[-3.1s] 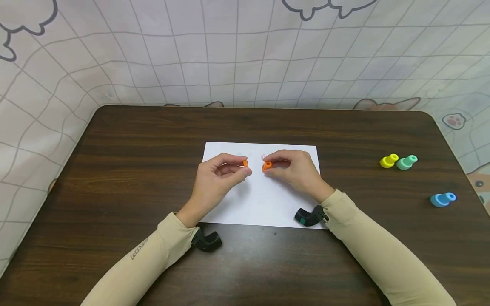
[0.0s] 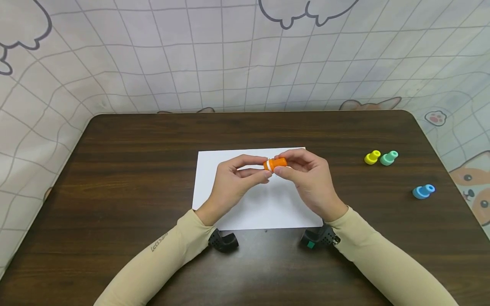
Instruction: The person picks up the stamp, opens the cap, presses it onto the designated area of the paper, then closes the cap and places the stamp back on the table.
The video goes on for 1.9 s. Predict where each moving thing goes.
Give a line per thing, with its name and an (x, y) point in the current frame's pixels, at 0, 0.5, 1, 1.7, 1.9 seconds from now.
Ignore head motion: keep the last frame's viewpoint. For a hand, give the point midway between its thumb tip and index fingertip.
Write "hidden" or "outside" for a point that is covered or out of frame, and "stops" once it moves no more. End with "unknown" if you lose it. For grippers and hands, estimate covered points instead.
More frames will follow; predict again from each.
orange stamp: (278, 164) (276, 165) (277, 164) (336, 167) (355, 175)
left hand: (267, 168) (267, 168) (268, 168) (268, 155) (271, 151)
right hand: (274, 163) (272, 165) (274, 164) (333, 167) (347, 172)

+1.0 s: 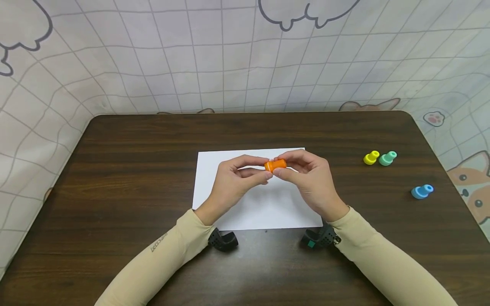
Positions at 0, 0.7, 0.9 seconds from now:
orange stamp: (277, 165) (336, 168) (354, 175)
left hand: (268, 168) (268, 156) (271, 152)
right hand: (274, 165) (332, 167) (347, 173)

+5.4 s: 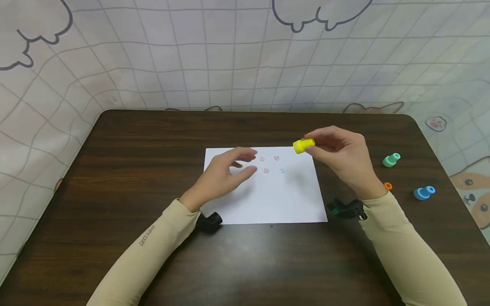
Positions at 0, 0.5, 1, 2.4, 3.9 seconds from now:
yellow stamp: (303, 145) (272, 158) (264, 166) (263, 164) (266, 158)
right hand: (304, 144) (274, 156) (265, 164) (263, 162) (264, 156)

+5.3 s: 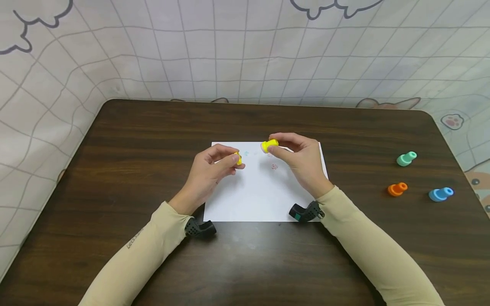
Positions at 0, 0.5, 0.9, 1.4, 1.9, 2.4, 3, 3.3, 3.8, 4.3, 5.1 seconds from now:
yellow stamp: (269, 145) (268, 149) (263, 156) (263, 159) (261, 164) (260, 165) (258, 168) (258, 168) (258, 168) (270, 155) (292, 160)
yellow stamp cap: (239, 159) (241, 161) (240, 161) (242, 163) (243, 164) (242, 167) (241, 169) (241, 169) (240, 167) (242, 162) (279, 164)
left hand: (238, 155) (239, 158) (240, 158) (241, 160) (242, 162) (242, 163) (241, 165) (241, 166) (240, 164) (242, 159) (277, 161)
right hand: (268, 143) (266, 148) (262, 155) (260, 159) (258, 163) (257, 165) (256, 168) (255, 169) (256, 168) (268, 156) (290, 159)

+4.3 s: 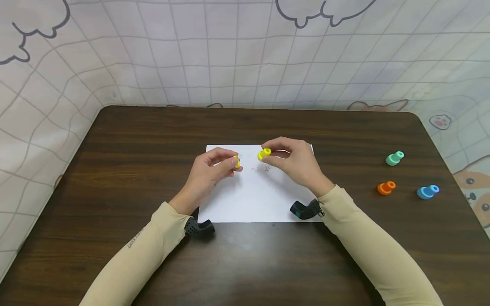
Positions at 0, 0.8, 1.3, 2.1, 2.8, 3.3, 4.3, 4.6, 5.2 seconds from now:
yellow stamp: (264, 154) (285, 157) (287, 161) (287, 163) (296, 161) (320, 159) (357, 177) (361, 179) (361, 180)
yellow stamp cap: (237, 161) (272, 162) (278, 163) (277, 165) hidden hidden hidden hidden hidden
left hand: (237, 158) (271, 158) (278, 160) (279, 162) (278, 164) (271, 192) (261, 205) (261, 205) (265, 207)
right hand: (262, 154) (283, 156) (285, 161) (285, 163) (296, 161) (319, 158) (352, 176) (355, 178) (356, 179)

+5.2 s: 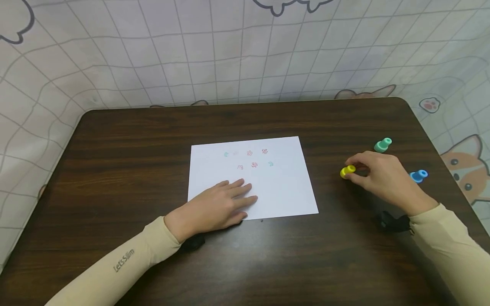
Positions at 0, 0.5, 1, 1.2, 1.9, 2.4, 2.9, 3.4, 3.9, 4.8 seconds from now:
mint green stamp: (383, 145) (383, 145) (383, 145) (383, 145) (383, 145) (380, 147) (379, 149) (382, 140) (374, 140) (328, 129)
left hand: (251, 204) (250, 204) (249, 205) (249, 205) (249, 206) (250, 208) (252, 210) (255, 210) (259, 213) (255, 186)
right hand: (343, 171) (353, 162) (381, 135) (384, 133) (376, 141) (376, 145) (375, 146) (376, 139) (371, 136) (332, 126)

